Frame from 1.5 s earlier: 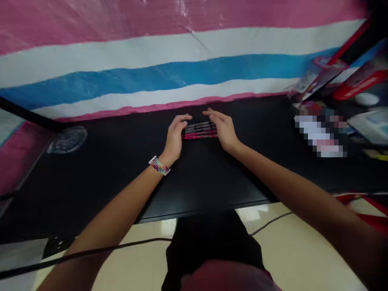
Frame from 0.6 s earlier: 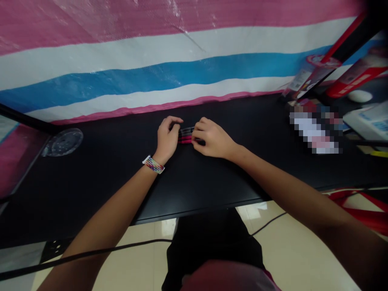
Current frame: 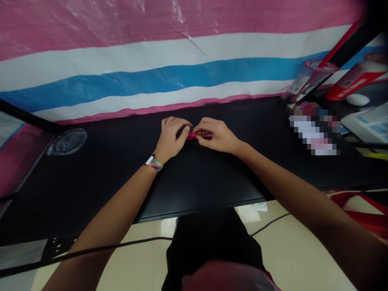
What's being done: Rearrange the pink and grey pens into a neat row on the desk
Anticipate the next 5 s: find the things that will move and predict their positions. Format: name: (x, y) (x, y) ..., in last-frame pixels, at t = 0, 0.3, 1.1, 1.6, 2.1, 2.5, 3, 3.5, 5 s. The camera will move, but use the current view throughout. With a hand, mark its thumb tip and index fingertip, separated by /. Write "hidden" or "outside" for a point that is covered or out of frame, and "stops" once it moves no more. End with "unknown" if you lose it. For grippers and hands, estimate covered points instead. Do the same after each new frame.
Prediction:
pink pen: (196, 136) (195, 122) (194, 116) (193, 116) (196, 111) (194, 117) (193, 117) (195, 116) (197, 114)
left hand: (190, 127)/(192, 130) (188, 123)/(190, 125) (185, 116)/(182, 118) (176, 111)/(179, 127) (175, 115)/(176, 113) (177, 113)/(177, 128) (186, 122)/(179, 107) (183, 117)/(182, 116) (186, 117)/(183, 115)
right hand: (198, 138)/(193, 137) (203, 118)/(204, 120) (207, 114)/(207, 112) (207, 114)/(208, 111) (217, 108)/(218, 106) (205, 120)/(205, 115) (206, 117)/(205, 114) (205, 118)/(205, 113) (216, 105)/(201, 108)

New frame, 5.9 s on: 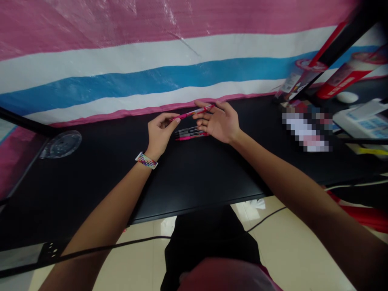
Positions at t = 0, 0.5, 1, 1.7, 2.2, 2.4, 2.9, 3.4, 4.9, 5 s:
pink pen: (192, 113) (192, 121) (192, 127) stops
pink pen: (192, 137) (192, 137) (192, 137) (187, 143) (190, 127) (192, 124) (192, 121) (190, 115) (190, 112) (190, 116)
left hand: (182, 118)/(179, 117) (180, 124)/(181, 122) (180, 127)/(185, 125) (176, 120)/(180, 124) (189, 127)/(189, 128) (184, 124)/(186, 123) (183, 120)/(184, 127) (178, 116)/(178, 125) (174, 118)/(176, 119) (175, 116)/(176, 129)
right hand: (210, 101)/(196, 108) (206, 120)/(201, 118) (208, 122)/(202, 123) (192, 144)/(191, 143) (194, 128)/(197, 126) (199, 122)/(202, 123) (198, 120)/(201, 119) (200, 117)/(200, 114) (208, 114)/(207, 110) (203, 117)/(203, 114)

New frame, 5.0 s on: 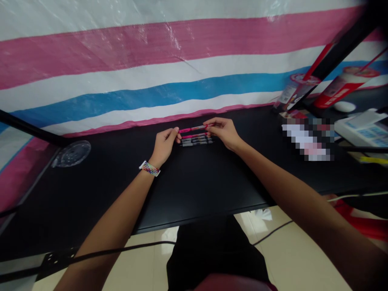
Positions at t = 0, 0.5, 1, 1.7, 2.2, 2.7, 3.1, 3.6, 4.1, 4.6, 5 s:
left hand: (179, 126)/(180, 138) (184, 131)/(178, 120) (185, 132)/(176, 120) (182, 130)/(180, 130) (181, 130)/(179, 128) (182, 127)/(179, 125) (182, 128)/(179, 125) (183, 129)/(179, 126) (183, 129)/(180, 126) (183, 128)/(180, 127) (185, 131)/(182, 128)
right hand: (205, 128)/(205, 124) (205, 127)/(204, 124) (203, 128)/(202, 125) (205, 126)/(203, 122) (212, 119)/(198, 121) (212, 118)/(200, 119) (212, 117)/(199, 118) (213, 115)/(199, 116) (212, 115)/(199, 116) (212, 114)/(200, 117) (207, 119)/(208, 119)

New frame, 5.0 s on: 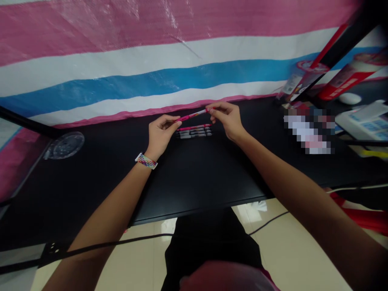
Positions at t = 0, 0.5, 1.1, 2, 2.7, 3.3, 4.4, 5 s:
pink pen: (193, 115) (194, 123) stops
left hand: (183, 123)/(180, 119) (181, 125)/(180, 123) (178, 127)/(181, 124) (178, 116)/(182, 107) (178, 120)/(176, 110) (165, 127)/(158, 118) (166, 127)/(162, 120) (165, 128)/(164, 126)
right hand: (206, 109)/(208, 109) (209, 123)/(205, 122) (211, 122)/(203, 122) (206, 116)/(200, 109) (211, 114)/(205, 107) (219, 118)/(222, 109) stops

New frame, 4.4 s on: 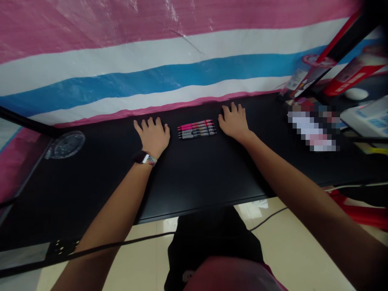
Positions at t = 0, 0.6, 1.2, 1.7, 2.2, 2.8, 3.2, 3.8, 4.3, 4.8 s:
grey pen: (197, 135) (197, 135) (197, 135) (190, 136) (192, 130) (197, 119) (196, 119) (196, 116) (195, 114) (193, 114)
left hand: (167, 125)/(162, 118) (166, 126)/(164, 124) (166, 126)/(164, 124) (166, 126)/(164, 124) (175, 126)/(183, 121) (188, 126)/(188, 125) (186, 125)/(187, 123) (185, 119)/(181, 122) (181, 117)/(176, 116) (171, 110)/(173, 124)
right hand: (219, 115)/(223, 107) (218, 115)/(224, 107) (199, 132)/(199, 134) (199, 138)/(199, 137) (201, 131)/(200, 132) (205, 109)/(208, 116) (205, 113)/(207, 114) (206, 109)/(209, 111) stops

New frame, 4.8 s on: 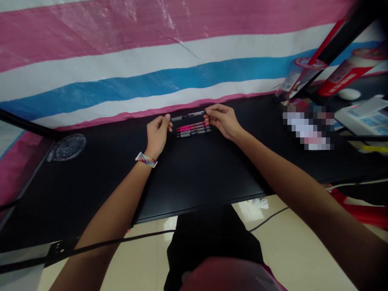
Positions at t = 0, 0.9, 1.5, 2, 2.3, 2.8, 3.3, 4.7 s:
left hand: (170, 113)/(171, 126) (169, 117)/(169, 115) (178, 119)/(175, 123) (177, 118)/(174, 110) (184, 124)/(174, 107) (178, 118)/(180, 125) (177, 117)/(179, 124) (181, 119)/(180, 116)
right hand: (204, 110)/(208, 112) (212, 107)/(214, 107) (204, 111)/(205, 112) (203, 112)/(204, 113) (205, 113)/(205, 113) (204, 113)/(206, 113) (212, 110)/(202, 109) (213, 108)/(208, 108)

